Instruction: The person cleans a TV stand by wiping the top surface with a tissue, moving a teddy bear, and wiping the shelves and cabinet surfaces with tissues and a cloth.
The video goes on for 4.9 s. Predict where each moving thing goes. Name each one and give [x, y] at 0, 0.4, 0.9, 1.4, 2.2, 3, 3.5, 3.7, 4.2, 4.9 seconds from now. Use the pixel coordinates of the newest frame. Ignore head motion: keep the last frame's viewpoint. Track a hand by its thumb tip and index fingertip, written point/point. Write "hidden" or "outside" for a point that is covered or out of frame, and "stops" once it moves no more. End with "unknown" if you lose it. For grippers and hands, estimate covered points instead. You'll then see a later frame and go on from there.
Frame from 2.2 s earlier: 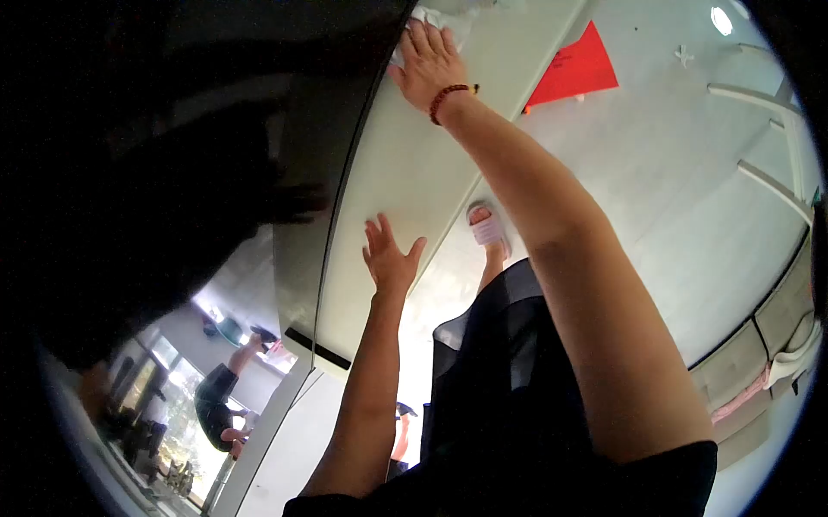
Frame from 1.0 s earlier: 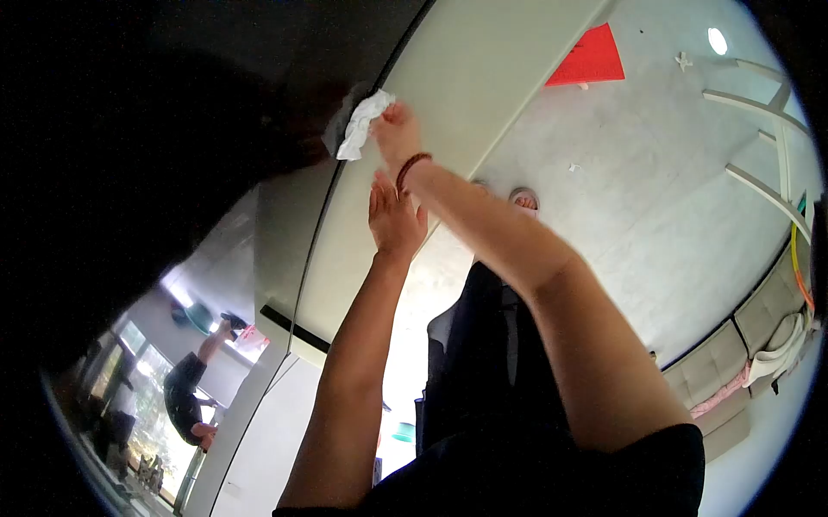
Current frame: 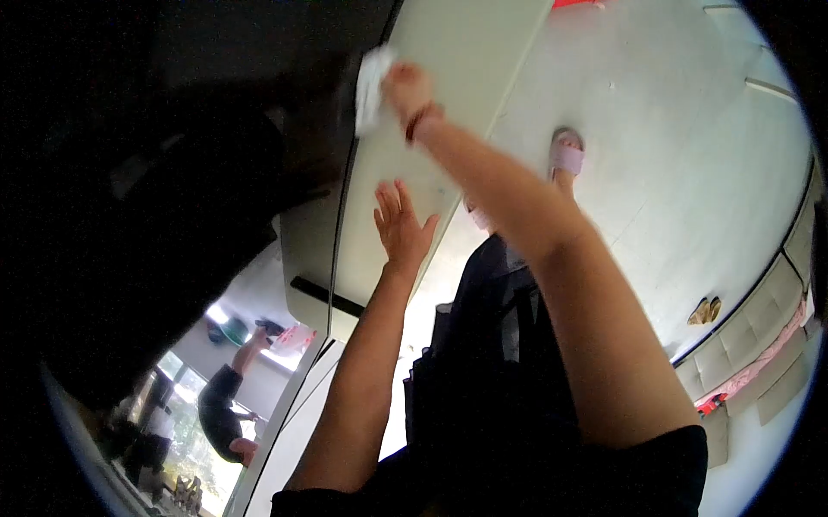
white tissue: [373, 88] [363, 117] [365, 122] [335, 175] [328, 241] [303, 148] [353, 129] [346, 179] [341, 219] [334, 270]
left hand: [434, 216]/[395, 181] [438, 220]/[398, 184] [422, 254]/[383, 229] [422, 259]/[385, 230] [429, 259]/[388, 235] [421, 257]/[392, 232] [424, 257]/[388, 233] [423, 257]/[388, 232] [404, 302]/[378, 284] [413, 299]/[385, 282]
right hand: [381, 81]/[382, 79] [368, 115]/[370, 110] [372, 104]/[369, 101] [346, 170]/[343, 162] [338, 234]/[334, 222] [318, 122]/[317, 118] [358, 112]/[359, 98] [349, 176]/[348, 176] [340, 212]/[340, 212] [335, 266]/[335, 264]

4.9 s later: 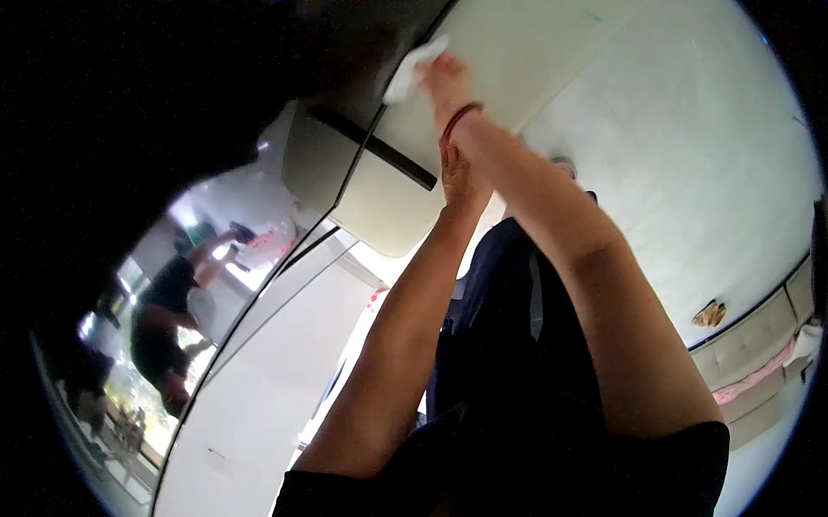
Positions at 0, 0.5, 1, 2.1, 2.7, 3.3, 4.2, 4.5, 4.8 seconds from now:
white tissue: [411, 70] [365, 132] [363, 142] [359, 235] [405, 267] [407, 286] [365, 219] [357, 188] [368, 181]
left hand: [502, 158]/[473, 119] [431, 229]/[417, 216] [332, 222]/[318, 207] [328, 236]/[320, 219] [388, 274]/[384, 256] [383, 297]/[374, 280] [381, 230]/[365, 215] [385, 178]/[363, 159] [403, 176]/[391, 156]
right hand: [418, 63]/[417, 62] [370, 131]/[373, 129] [367, 138]/[368, 135] [364, 231]/[361, 234] [417, 262]/[408, 249] [421, 266]/[411, 251] [383, 229]/[375, 219] [450, 243]/[445, 232] [473, 259]/[473, 250]

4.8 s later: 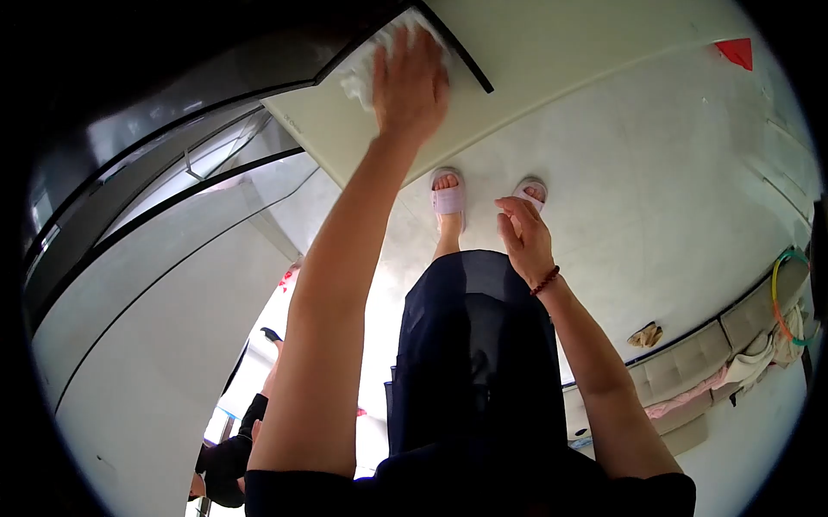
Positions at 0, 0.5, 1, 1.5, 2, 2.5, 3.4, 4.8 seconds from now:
white tissue: [386, 65] [399, 21] [243, 103] [251, 111] [437, 116] [438, 113] [374, 186] [631, 53]
left hand: [444, 71]/[436, 41] [389, 36]/[377, 12] [295, 59]/[270, 47] [297, 76]/[287, 63] [457, 157]/[465, 116] [464, 150]/[461, 108] [358, 173]/[363, 164] [623, 13]/[631, 29]
right hand: [503, 216]/[502, 204] [506, 245]/[506, 237] [486, 252]/[485, 242] [500, 257]/[498, 246] [501, 271]/[502, 261] [514, 273]/[513, 262] [532, 277]/[530, 265] [643, 93]/[634, 84]

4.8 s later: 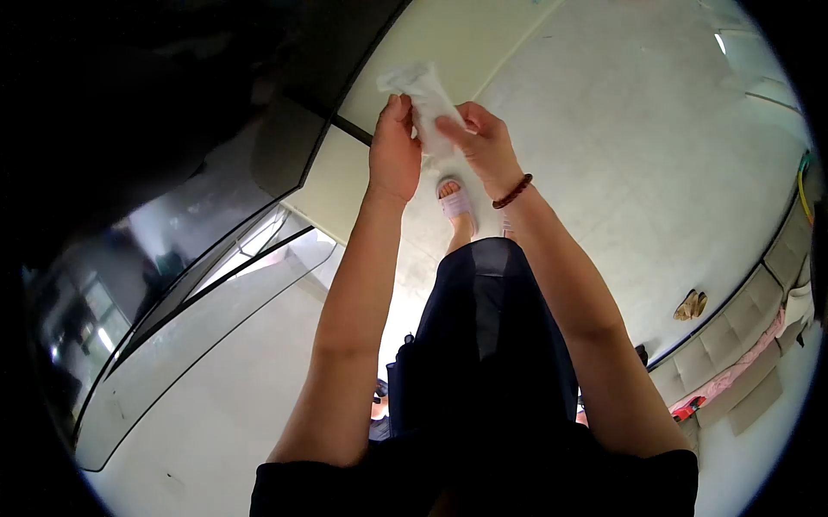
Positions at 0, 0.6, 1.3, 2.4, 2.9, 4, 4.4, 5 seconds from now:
white tissue: [422, 103] [468, 119] [547, 152] [586, 179] [612, 167] [423, 70] [442, 7] [407, 41]
left hand: [387, 95]/[419, 85] [415, 116]/[423, 104] [514, 109]/[542, 106] [555, 129]/[549, 131] [482, 119]/[484, 116] [353, 162]/[357, 172] [406, 118]/[407, 126] [440, 131]/[417, 98]
right hand: [442, 122]/[450, 113] [537, 117]/[524, 121] [588, 140]/[564, 129] [639, 158]/[616, 153] [646, 162]/[620, 148] [429, 106]/[409, 74] [397, 40]/[399, 26] outside

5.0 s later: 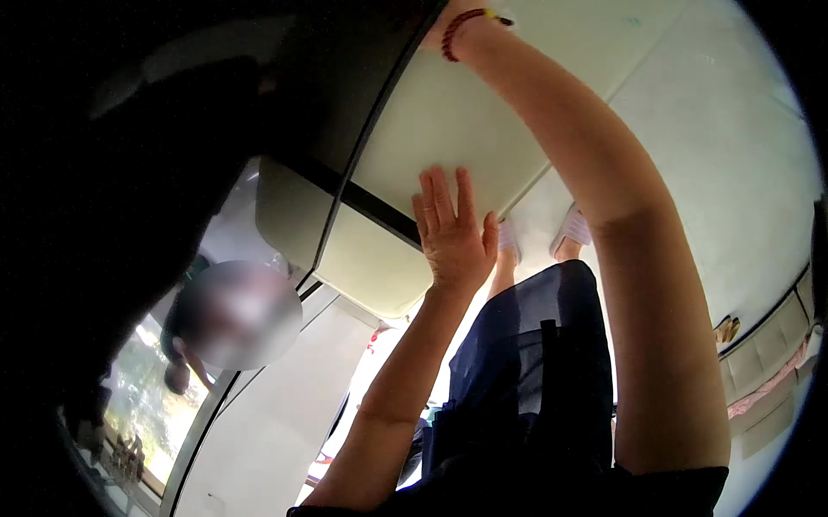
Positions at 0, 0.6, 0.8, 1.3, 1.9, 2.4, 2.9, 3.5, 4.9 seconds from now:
white tissue: [438, 64] [394, 120] [404, 122] [471, 121] [470, 109] [472, 118] [497, 128] outside hidden
left hand: [490, 213]/[459, 168] [483, 232]/[471, 192] [461, 262]/[461, 235] [435, 236]/[429, 221] [420, 267]/[412, 266] [372, 261]/[360, 257] [417, 249]/[408, 233] [599, 38]/outside [651, 12]/outside
right hand: outside [348, 162]/[322, 141] [381, 196]/[354, 179] [486, 125]/[462, 104] [442, 133]/[431, 100] [500, 139]/[471, 110] [512, 157]/[485, 126] [645, 13]/outside unknown

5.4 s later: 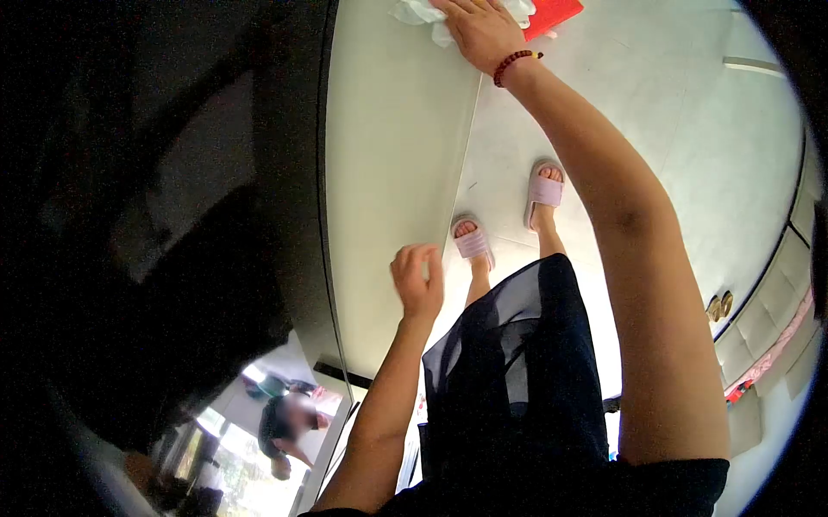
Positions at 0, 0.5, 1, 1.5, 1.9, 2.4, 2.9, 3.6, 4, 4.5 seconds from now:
white tissue: [446, 16] [346, 167] [355, 127] [414, 128] [437, 123] [436, 118] [381, 68] [416, 53] outside [455, 24]
white pen with pink band: hidden hidden hidden [328, 75] [345, 72] [367, 68] [364, 162] [365, 153] [361, 149] [360, 147]
left hand: [435, 256]/[432, 248] [463, 245]/[454, 241] [461, 249]/[452, 232] [417, 217]/[410, 212] [396, 78]/[350, 55] [426, 116]/[392, 93] [375, 177]/[365, 182] [374, 174]/[362, 181] [372, 167]/[358, 177] [374, 164]/[355, 169]
right hand: [443, 23]/outside [324, 226]/[311, 218] [320, 177]/[303, 149] [413, 170]/[389, 140] [417, 180]/[390, 154] [427, 178]/[406, 158] [368, 112]/[340, 92] [398, 99]/[380, 51] outside [442, 67]/[453, 19]

